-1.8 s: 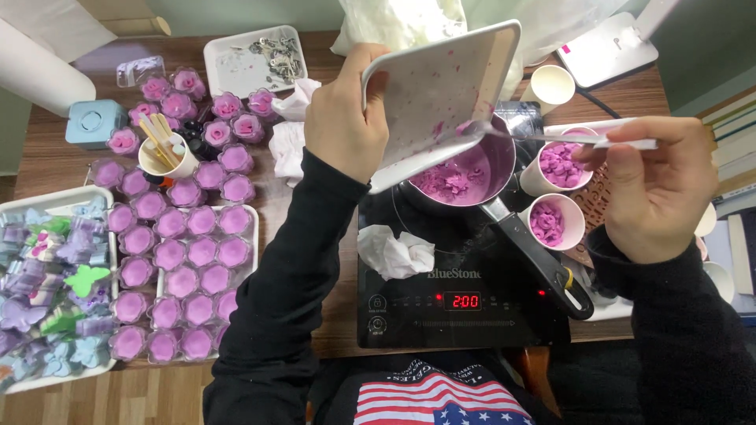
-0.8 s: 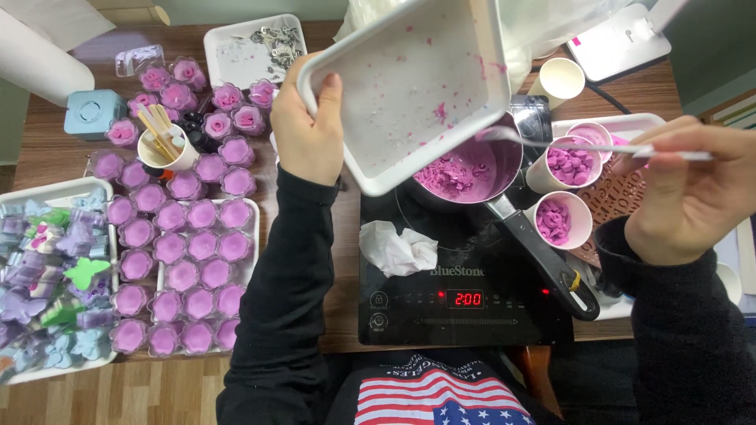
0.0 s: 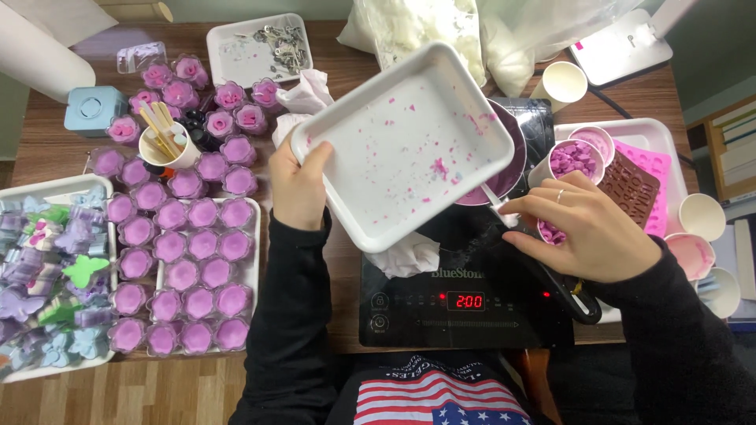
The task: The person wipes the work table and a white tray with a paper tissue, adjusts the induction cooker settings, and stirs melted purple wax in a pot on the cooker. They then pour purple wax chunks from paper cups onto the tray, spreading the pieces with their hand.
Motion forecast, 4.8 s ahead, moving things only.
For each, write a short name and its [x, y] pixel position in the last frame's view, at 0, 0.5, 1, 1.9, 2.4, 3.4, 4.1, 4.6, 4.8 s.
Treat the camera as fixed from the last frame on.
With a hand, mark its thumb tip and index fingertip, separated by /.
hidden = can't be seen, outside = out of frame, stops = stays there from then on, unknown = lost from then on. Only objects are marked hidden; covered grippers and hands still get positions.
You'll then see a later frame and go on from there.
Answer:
white plastic tray with wax flecks: [402, 148] [395, 176] [386, 195] [452, 250] [549, 330] outside [570, 391] outside outside
metal spoon: [489, 195] hidden hidden [458, 174] stops
left hand: [324, 145]/[328, 126] [318, 175]/[320, 154] [306, 190]/[309, 170] [362, 217]/[376, 189] [469, 286]/[481, 237] [533, 390]/[531, 348] [521, 367]/[515, 330] [594, 401]/[588, 360] [631, 416]/[622, 368]
right hand: [512, 239]/[509, 212] [496, 209]/[477, 189] [489, 231]/[479, 215] [542, 272]/[550, 254] [641, 344]/[669, 338] outside [654, 325]/[659, 323] outside outside

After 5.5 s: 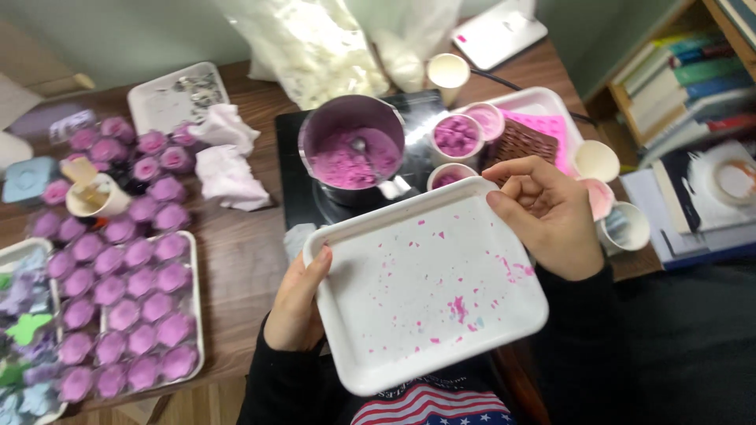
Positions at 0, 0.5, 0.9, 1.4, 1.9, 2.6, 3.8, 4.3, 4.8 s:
white plastic tray with wax flecks: [425, 286] [353, 249] [293, 190] [293, 134] [321, 99] [345, 90] [354, 103] [358, 106] [351, 104]
metal spoon: [374, 170] [374, 170] [404, 182] [413, 129] [404, 103] [380, 145] [385, 151] [384, 162] [401, 144]
left hand: [327, 252]/[350, 237] [288, 272]/[296, 251] [222, 218]/[233, 193] [240, 158]/[239, 140] [263, 119]/[262, 89] [289, 109]/[295, 72] [312, 125]/[326, 86] [309, 129]/[321, 92] [300, 135]/[311, 96]
right hand: [490, 201]/[484, 178] [445, 171]/[436, 156] [416, 180]/[390, 167] [431, 133]/[419, 123] [435, 109]/[437, 101] [413, 174]/[407, 160] [408, 182]/[399, 169] [414, 173]/[403, 163] [423, 166]/[417, 155]

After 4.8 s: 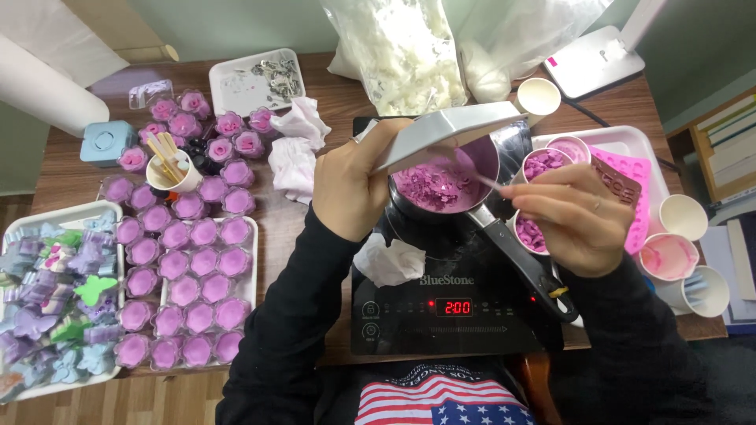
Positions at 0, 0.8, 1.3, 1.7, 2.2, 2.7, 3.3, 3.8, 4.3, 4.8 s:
white plastic tray with wax flecks: [443, 132] [444, 137] [342, 131] [297, 210] [290, 265] [299, 268] stops
metal spoon: [488, 182] [468, 184] [525, 174] [470, 193] [462, 199] [454, 196] [435, 189] stops
crumpled white tissue: [389, 260] [389, 260] [389, 260] [389, 260] [389, 260] [389, 260] [389, 260] [367, 249] [359, 263] [290, 187]
left hand: [385, 159]/[411, 124] [380, 160]/[406, 125] [294, 170]/[276, 137] [272, 258]/[251, 227] [287, 303]/[256, 290] [308, 308]/[288, 294] [295, 345]/[301, 315] [353, 320]/[339, 264] [361, 284]/[350, 251] [294, 205]/[286, 196]
right hand: [511, 211]/[509, 201] [501, 214]/[494, 200] [590, 178]/[586, 171] [495, 214]/[486, 201] [480, 237]/[471, 220] [476, 240]/[469, 222] [469, 314]/[454, 273] [385, 301]/[360, 264] [366, 270]/[356, 257] [303, 229]/[294, 197]

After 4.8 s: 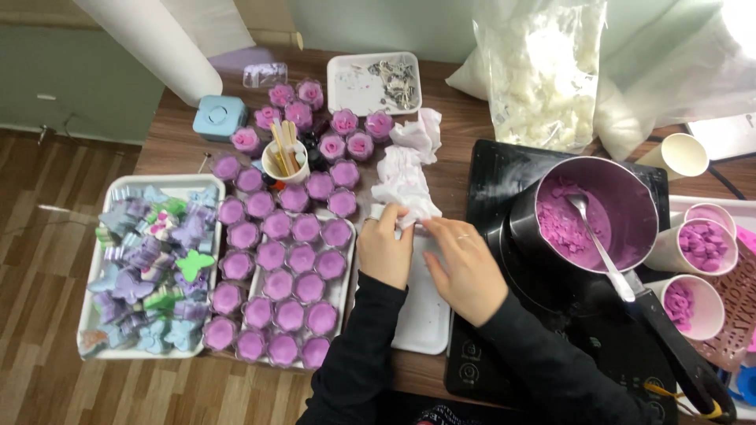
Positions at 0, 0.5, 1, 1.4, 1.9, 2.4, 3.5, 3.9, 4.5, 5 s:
crumpled white tissue: [412, 207] [404, 185] [417, 172] stops
steel saucepan with black handle: [594, 216] [594, 216] [594, 216] [594, 216] [600, 218] [613, 248] [624, 223] stops
left hand: [410, 226]/[406, 215] [388, 204]/[385, 197] [418, 213]/[400, 181] [565, 330]/[567, 294] outside/[640, 358] [539, 382]/[530, 326] [569, 329]/[577, 302] [685, 424]/[677, 345] [686, 416]/[686, 351] outside/[698, 418]
right hand: [428, 257]/[428, 223] [405, 242]/[402, 209] [436, 272]/[436, 225] [652, 331]/[674, 281] [658, 378]/[656, 341] [592, 396]/[579, 356] [617, 374]/[607, 341] [716, 389]/[704, 365] [702, 393]/[708, 376] [678, 396]/[693, 382]

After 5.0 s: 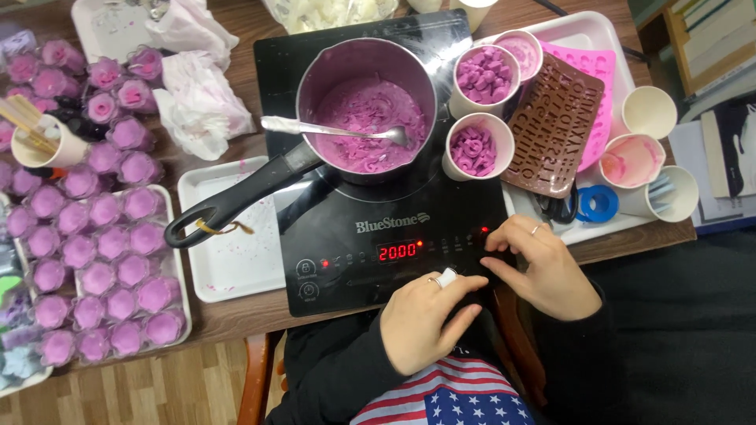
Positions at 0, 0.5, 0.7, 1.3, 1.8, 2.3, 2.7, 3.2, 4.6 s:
metal spoon: [335, 131] [335, 131] [335, 131] [335, 131] [335, 131] [335, 131] [293, 137] [406, 117] [413, 110]
steel saucepan with black handle: [366, 109] [366, 109] [366, 109] [366, 109] [366, 109] [368, 116] [385, 115] [378, 119] [380, 122]
left hand: [475, 309]/[480, 280] [366, 274]/[366, 244] [347, 276]/[347, 245] [340, 272]/[340, 242] [301, 246]/[300, 220] [274, 203]/[260, 178] [288, 194]/[274, 167] [293, 195]/[273, 161] [289, 186]/[272, 154]
right hand: [485, 262]/[492, 246] [422, 289]/[397, 283] [410, 291]/[383, 282] [377, 297]/[349, 287] [428, 218]/[408, 201] [340, 167]/[316, 137] [282, 147]/[281, 124] [410, 107]/[407, 97] [425, 118]/[423, 111]

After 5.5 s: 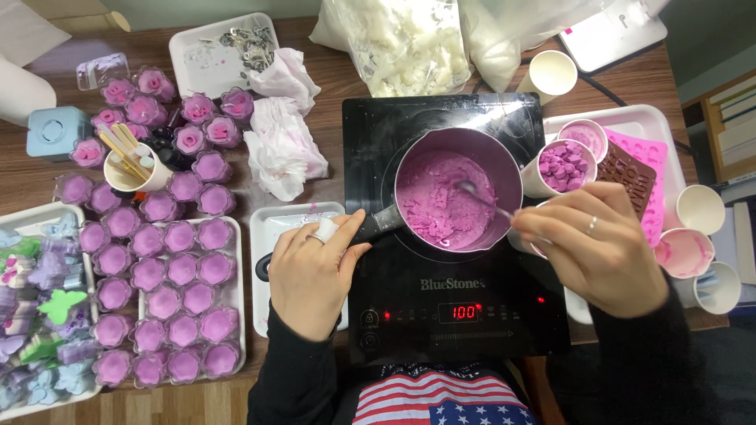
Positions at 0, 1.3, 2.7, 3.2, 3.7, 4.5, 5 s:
metal spoon: [496, 208] [515, 196] [514, 195] [500, 234] [484, 220] [461, 233] [445, 287]
left hand: [366, 245]/[356, 212] [368, 246]/[360, 213] [367, 243]/[357, 211] [366, 242]/[358, 211] [366, 244]/[359, 211] [351, 271]/[344, 250] [277, 367]/[262, 349]
right hand: [529, 235]/[520, 226] [530, 204]/[525, 200] [528, 203]/[532, 198] [527, 236]/[532, 229] [500, 229]/[501, 225] [465, 302]/[452, 271] [324, 397]/[306, 385]

